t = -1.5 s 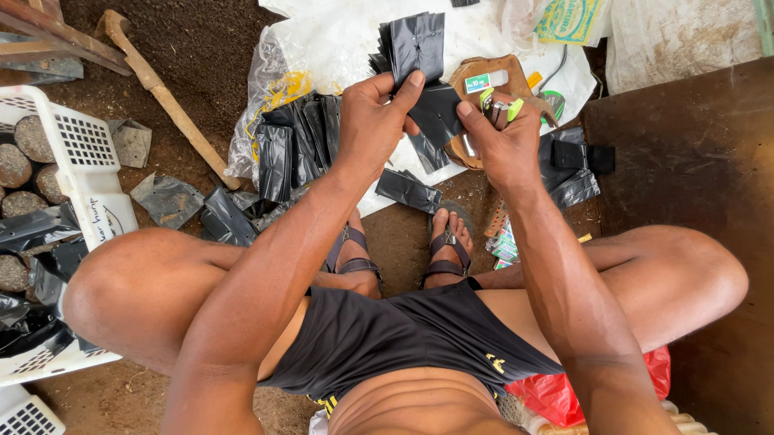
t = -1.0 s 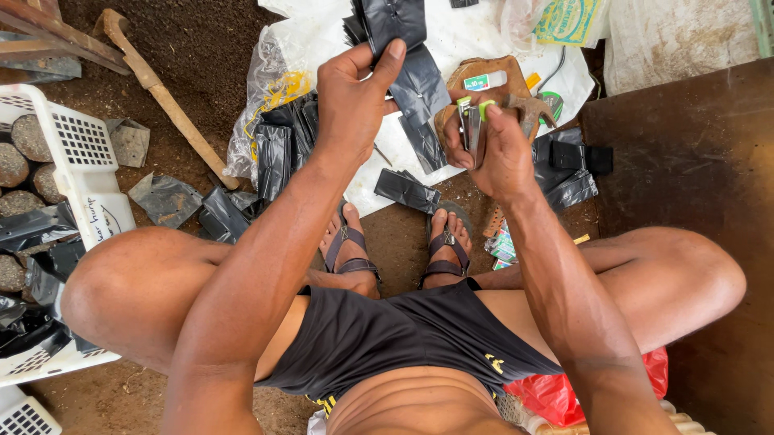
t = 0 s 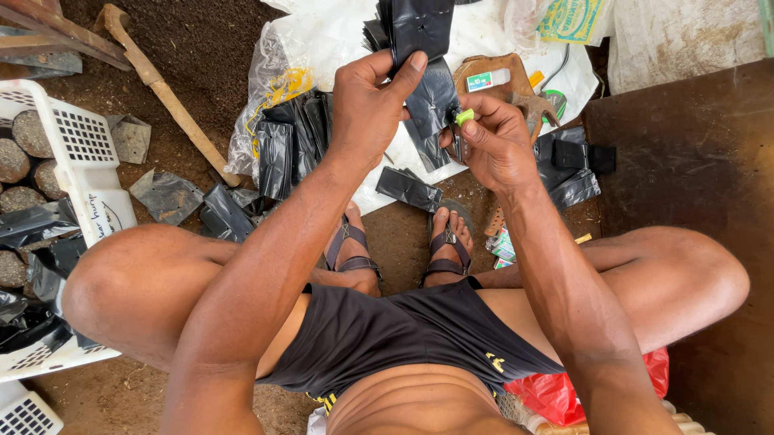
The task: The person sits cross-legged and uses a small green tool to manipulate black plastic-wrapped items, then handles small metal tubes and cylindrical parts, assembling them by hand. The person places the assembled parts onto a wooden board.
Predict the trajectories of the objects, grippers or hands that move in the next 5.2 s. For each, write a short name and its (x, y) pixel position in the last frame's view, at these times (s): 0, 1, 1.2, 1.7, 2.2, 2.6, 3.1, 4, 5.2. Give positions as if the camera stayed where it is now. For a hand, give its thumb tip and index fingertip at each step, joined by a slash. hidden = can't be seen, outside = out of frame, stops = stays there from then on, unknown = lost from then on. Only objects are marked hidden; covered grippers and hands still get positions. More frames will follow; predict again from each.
stack of black plastic bags: (422, 58) (429, 60) (431, 63) (433, 63) (435, 72) (425, 71) (420, 64) (423, 58) (430, 64)
small green stapler: (460, 126) (453, 138) (453, 137) (454, 129) (511, 112) (498, 115) (495, 117) (457, 125) (452, 134)
left hand: (423, 59)/(428, 65) (426, 62)/(432, 69) (427, 65)/(433, 66) (430, 67)/(438, 68) (435, 106)/(436, 90) (422, 76)/(428, 84) (418, 66)/(424, 76) (422, 59)/(428, 62) (426, 64)/(432, 68)
right hand: (467, 125)/(455, 105) (460, 131)/(445, 116) (460, 128)/(445, 115) (452, 125)/(446, 115) (480, 111)/(477, 101) (456, 110)/(462, 116) (459, 115)/(460, 124) (464, 121)/(449, 101) (459, 128)/(442, 119)

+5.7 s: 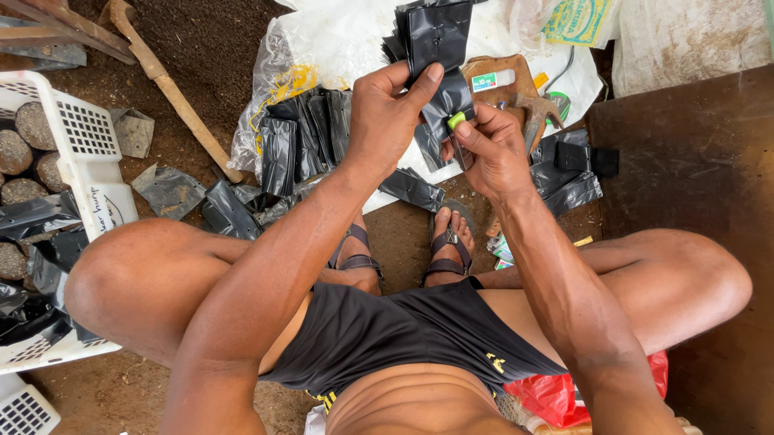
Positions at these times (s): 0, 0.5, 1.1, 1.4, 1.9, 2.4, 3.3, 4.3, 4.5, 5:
stack of black plastic bags: (441, 68) (445, 72) (436, 70) (426, 66) (416, 50) (427, 57) (435, 63) (439, 67) (437, 68) (433, 75)
small green stapler: (458, 130) (522, 113) (513, 121) (505, 120) (462, 125) (464, 127) (461, 137) (458, 133) (492, 117) (509, 113)
left hand: (436, 71)/(444, 73) (443, 106)/(445, 97) (432, 76)/(434, 86) (422, 61)/(431, 67) (410, 46)/(420, 59) (423, 59)/(431, 63) (426, 62)/(436, 67) (432, 70)/(439, 75) (430, 74)/(436, 79) (429, 80)/(438, 95)
right hand: (458, 123)/(446, 114) (485, 114)/(488, 99) (469, 106)/(475, 111) (464, 118)/(468, 117) (467, 128)/(455, 106) (469, 129)/(458, 106) (467, 139)/(448, 121) (456, 131)/(448, 121) (466, 125)/(466, 120) (459, 118)/(474, 108)

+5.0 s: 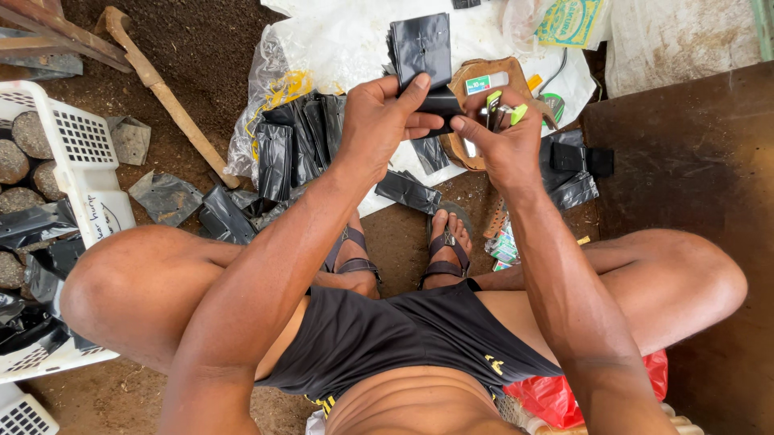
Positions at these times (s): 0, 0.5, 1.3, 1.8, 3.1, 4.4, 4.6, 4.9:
stack of black plastic bags: (427, 75) (426, 73) (419, 57) (426, 59) (433, 64) (428, 73) (433, 72) (418, 61)
small green stapler: (503, 112) (500, 119) (455, 130) (459, 125) (452, 135) (505, 117) (512, 116) (478, 123)
left hand: (423, 80)/(433, 94) (423, 77)/(424, 91) (415, 59)/(423, 66) (421, 64)/(429, 72) (425, 69)/(435, 75) (423, 78)/(431, 87) (427, 84)/(429, 90) (414, 63)/(422, 64)
right hand: (453, 118)/(468, 107) (465, 118)/(466, 125) (465, 127)/(444, 111) (469, 122)/(451, 105) (463, 132)/(441, 118) (462, 113)/(468, 120) (470, 106)/(478, 126) (491, 116)/(465, 121)

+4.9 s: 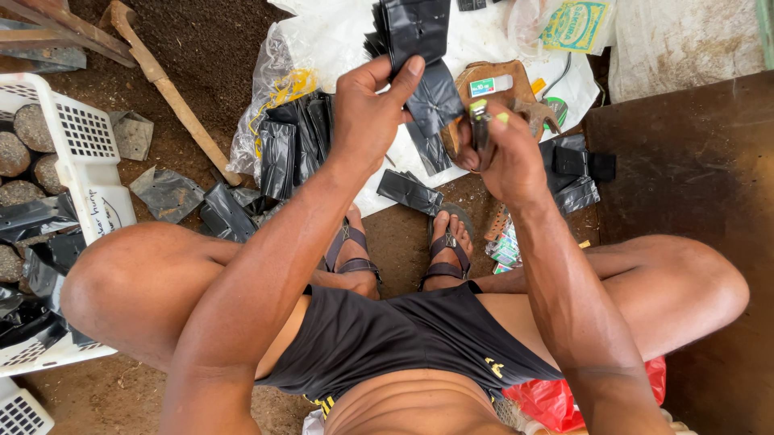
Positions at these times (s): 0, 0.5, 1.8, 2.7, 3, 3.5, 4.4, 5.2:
stack of black plastic bags: (423, 60) (420, 54) (435, 66) (436, 63) (438, 66) (441, 68) (435, 76) (417, 52)
small green stapler: (483, 123) (463, 125) (467, 127) (466, 133) (460, 137) (457, 132) (508, 120) (475, 124)
left hand: (419, 63)/(426, 64) (414, 56)/(424, 57) (427, 73)/(436, 72) (427, 71)/(436, 74) (430, 72)/(439, 73) (433, 75)/(443, 78) (430, 84)/(440, 98) (414, 56)/(422, 54)
right hand: (496, 116)/(469, 122) (474, 127)/(457, 106) (472, 127)/(459, 107) (476, 129)/(451, 112) (466, 135)/(446, 113) (456, 127)/(448, 115) (458, 118)/(470, 117) (484, 125)/(460, 98)

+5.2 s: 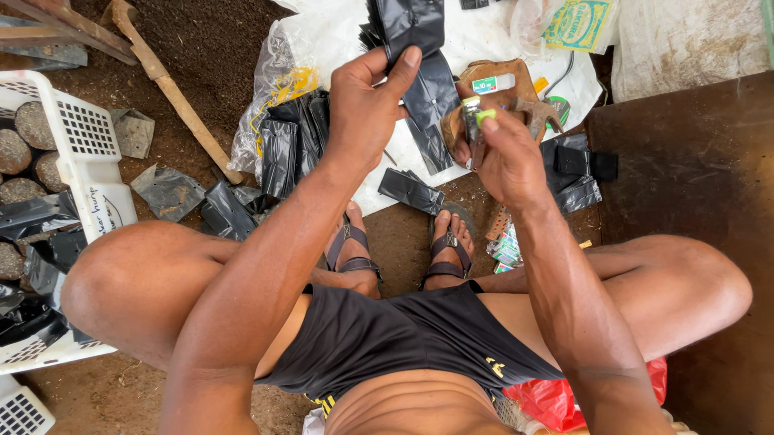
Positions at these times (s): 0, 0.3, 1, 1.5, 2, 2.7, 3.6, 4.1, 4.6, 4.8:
stack of black plastic bags: (418, 52) (424, 56) (434, 61) (438, 66) (440, 67) (437, 70) (439, 75) (415, 52) (433, 59) (433, 60)
small green stapler: (476, 124) (462, 130) (466, 127) (469, 131) (460, 139) (504, 121) (518, 117) (466, 125) stops
left hand: (415, 55)/(424, 53) (419, 57)/(428, 58) (428, 68)/(438, 68) (431, 70)/(442, 73) (433, 72)/(443, 74) (432, 80)/(438, 82) (436, 79)/(437, 94) (410, 50)/(421, 50) (425, 66)/(435, 68) (426, 66)/(435, 70)
right hand: (486, 125)/(462, 98) (465, 136)/(455, 111) (466, 133)/(458, 104) (472, 136)/(461, 114) (460, 144)/(449, 122) (466, 119)/(468, 119) (480, 113)/(481, 121) (468, 130)/(456, 106) stops

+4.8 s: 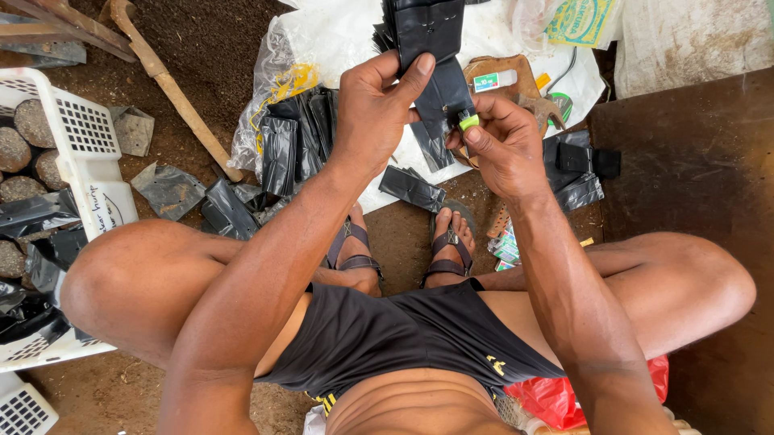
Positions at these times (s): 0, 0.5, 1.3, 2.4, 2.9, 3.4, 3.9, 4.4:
stack of black plastic bags: (434, 58) (438, 64) (440, 63) (423, 75) (414, 117) (417, 103) (411, 111) (409, 111)
small green stapler: (467, 126) (471, 123) (463, 137) (491, 114) (453, 134) (444, 122) (431, 133) (431, 135)
left hand: (427, 64)/(436, 69) (429, 68)/(441, 68) (433, 68)/(443, 69) (416, 73)/(424, 87) (412, 110)/(416, 119) (406, 101)/(401, 96) (400, 104)/(393, 103) (401, 112)/(393, 109)
right hand: (467, 132)/(460, 105) (470, 127)/(467, 113) (465, 139)/(454, 119) (480, 106)/(457, 96) (424, 140)/(430, 137) (421, 124)/(429, 125) (414, 137)/(424, 138) (415, 137)/(429, 132)

